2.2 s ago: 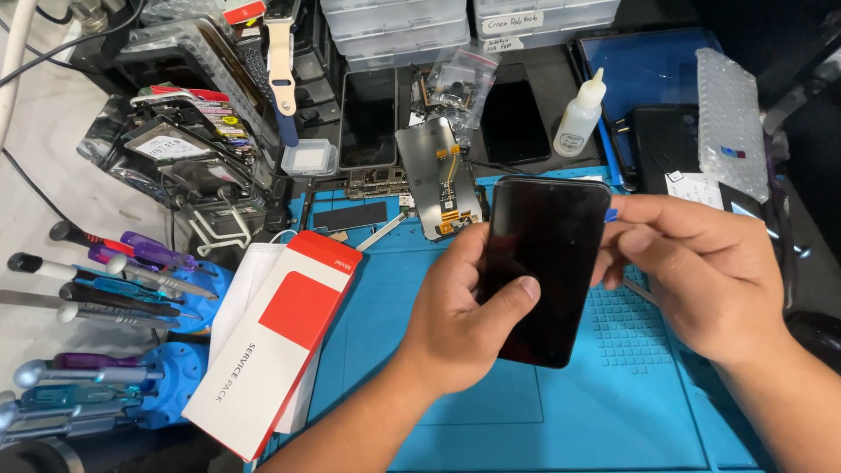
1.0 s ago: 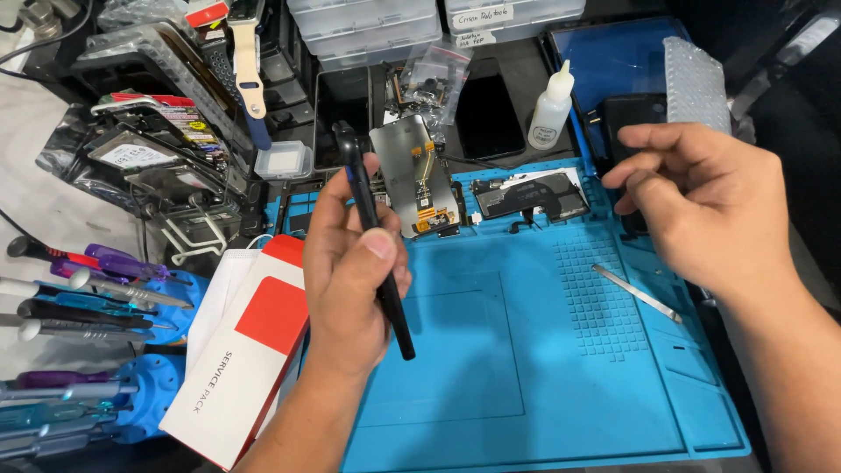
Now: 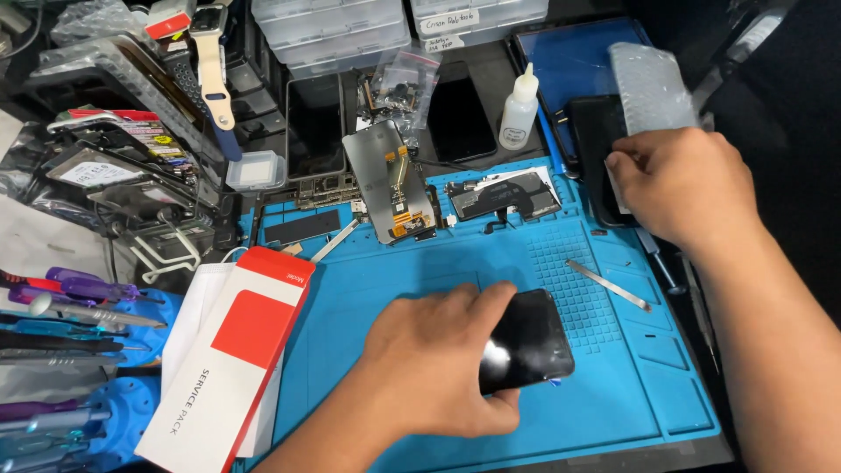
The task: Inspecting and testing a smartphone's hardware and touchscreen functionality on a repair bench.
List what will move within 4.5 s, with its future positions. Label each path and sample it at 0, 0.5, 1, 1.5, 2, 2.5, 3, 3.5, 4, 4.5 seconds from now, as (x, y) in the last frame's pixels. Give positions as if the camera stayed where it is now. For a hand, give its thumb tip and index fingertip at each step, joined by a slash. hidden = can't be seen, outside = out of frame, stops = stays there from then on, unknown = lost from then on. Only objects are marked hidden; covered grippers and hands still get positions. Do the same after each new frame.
black Samsung smartphone: (489, 344) (493, 354) (477, 334) (501, 334) (503, 334) (501, 335) (492, 323) (490, 323) (493, 322) (491, 313)
small SIM card tray: hidden hidden (538, 205) (531, 251) (549, 252) hidden hidden hidden hidden hidden
bubble wrap pouch: (653, 95) (657, 81) (648, 77) stops
left hand: (504, 395)/(507, 294) (511, 405)/(521, 292) (486, 377)/(494, 260) (492, 355)/(544, 259) (487, 354)/(550, 263) (495, 360)/(546, 253) (494, 368)/(507, 229) (492, 371)/(498, 219) (498, 371)/(501, 222) (497, 363)/(505, 208)
right hand: (618, 160)/(619, 152) (620, 157)/(623, 169) (548, 225)/(526, 192) (533, 276)/(535, 251) (549, 283)/(551, 263) (548, 290)/(546, 276) (558, 358)/(514, 251) (569, 368)/(527, 282) (586, 367)/(530, 274) (572, 360)/(517, 263)

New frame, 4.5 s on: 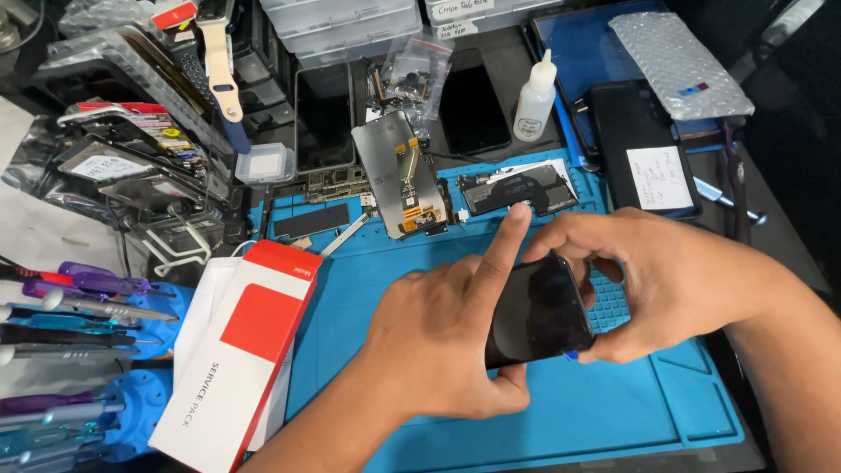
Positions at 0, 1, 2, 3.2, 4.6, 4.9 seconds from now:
black Samsung smartphone: (503, 317) (483, 261) (472, 288) (491, 294) (494, 303) (493, 306)
left hand: (509, 367)/(519, 209) (520, 303)/(451, 189) (437, 268)/(458, 235) (444, 253)/(449, 283) (438, 259)/(463, 228) (481, 290)/(484, 246)
right hand: (587, 366)/(531, 265) (541, 311)/(562, 276) (516, 292)/(525, 292) (581, 210)/(544, 221) (546, 278)/(522, 239) (544, 283)/(522, 243)

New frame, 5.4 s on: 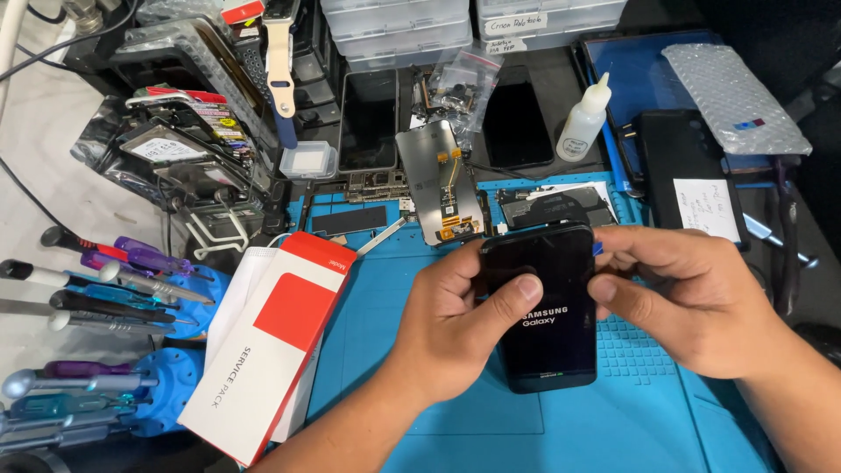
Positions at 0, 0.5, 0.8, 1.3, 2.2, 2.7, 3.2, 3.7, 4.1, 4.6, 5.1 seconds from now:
black Samsung smartphone: (543, 307) (539, 307) (537, 305) (536, 306) (536, 305) (524, 297) (529, 254) (642, 205) (643, 214) (642, 223) (646, 230)
left hand: (535, 283)/(541, 262) (514, 264)/(531, 264) (509, 262)/(523, 269) (510, 262)/(522, 271) (507, 260)/(520, 269) (494, 250)/(482, 283) (485, 235)/(474, 284) (540, 304)/(531, 248) (530, 309)/(535, 258) (532, 306)/(532, 262) (523, 316)/(535, 263)
right hand: (599, 287)/(567, 245) (591, 283)/(577, 296) (586, 285)/(586, 309) (583, 289)/(579, 314) (584, 295)/(580, 319) (565, 332)/(564, 294) (557, 295)/(556, 294) (590, 269)/(583, 298) (587, 282)/(584, 305) (581, 286)/(575, 309) (581, 294)/(577, 312)

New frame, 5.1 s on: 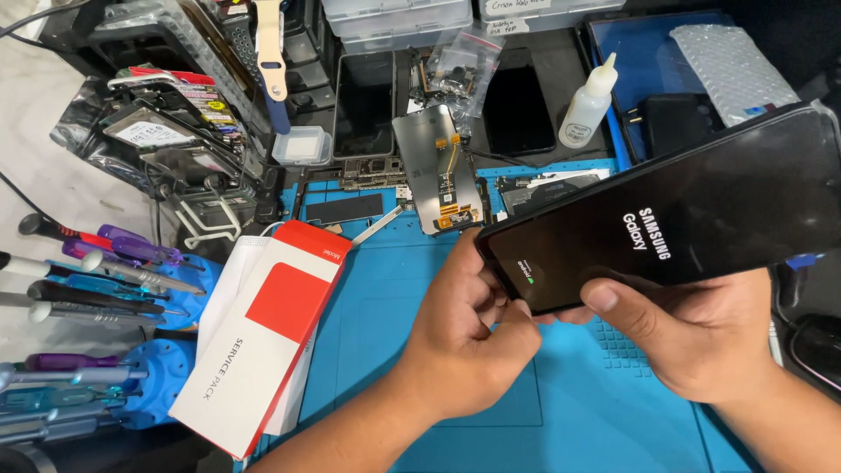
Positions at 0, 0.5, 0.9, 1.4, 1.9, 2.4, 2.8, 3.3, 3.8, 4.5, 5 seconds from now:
black Samsung smartphone: (654, 221) (656, 209) (648, 206) (630, 218) (620, 196) (577, 216) (542, 253) (522, 287) (518, 290) (468, 247) (494, 269)
left hand: (524, 309)/(537, 255) (547, 320)/(548, 246) (528, 288)/(539, 228) (505, 279)/(534, 252) (524, 295)/(526, 308) (531, 302)/(507, 328) (514, 290)/(474, 329) (474, 260)/(483, 269) (459, 241)/(455, 303) (451, 222)/(443, 182) (490, 242)/(491, 203)
right hand: (585, 287)/(579, 306) (605, 277)/(593, 302) (616, 272)/(600, 298) (617, 279)/(605, 304) (627, 246)/(630, 240) (621, 254)/(591, 196) (597, 282)/(562, 226) (589, 305)/(541, 247) (590, 309)/(551, 233) (587, 297)/(545, 263) (577, 282)/(620, 328)

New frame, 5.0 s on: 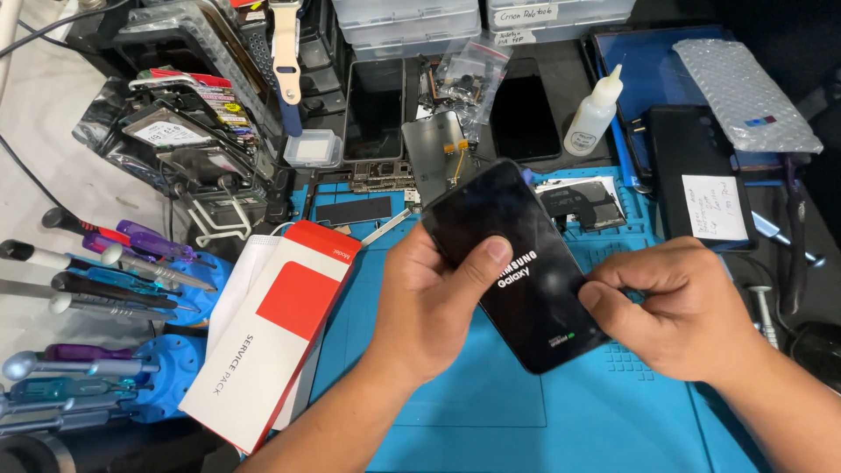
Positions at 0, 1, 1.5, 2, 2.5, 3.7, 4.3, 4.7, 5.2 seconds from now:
black Samsung smartphone: (515, 265) (570, 370) (580, 379) (536, 266) (541, 356) (560, 380) stops
left hand: (502, 244)/(502, 206) (577, 339)/(578, 315) (587, 344)/(571, 343) (517, 257)/(503, 226) (446, 228)/(462, 200) (430, 271)/(443, 310) (415, 255)/(442, 292) (405, 253)/(434, 290) (581, 460)/(588, 322)
right hand: (585, 285)/(626, 331) (584, 280)/(608, 295) (561, 283)/(622, 306) (545, 365)/(558, 223) (599, 428)/(547, 314) (833, 169)/(825, 168) outside/(808, 98) (780, 190)/(754, 121) (754, 171)/(784, 93)

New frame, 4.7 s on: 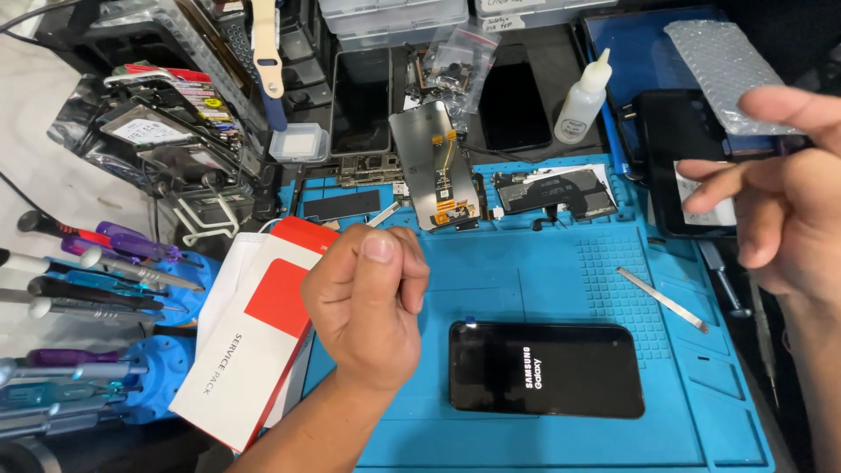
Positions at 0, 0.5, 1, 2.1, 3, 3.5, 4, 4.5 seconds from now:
left hand: (386, 242)/(418, 280) (571, 446)/(579, 308) (581, 444)/(615, 344) (475, 286)/(515, 281) (479, 270)/(513, 257) (486, 267)/(517, 250) (540, 352)/(565, 348) (540, 330)/(555, 330)
right hand: (771, 171)/(744, 100) (744, 152)/(775, 70) (813, 141)/(833, 77) outside/(827, 112) (694, 196)/(702, 192) (664, 249)/(641, 233) (679, 170)/(722, 193) (726, 185)/(687, 197)

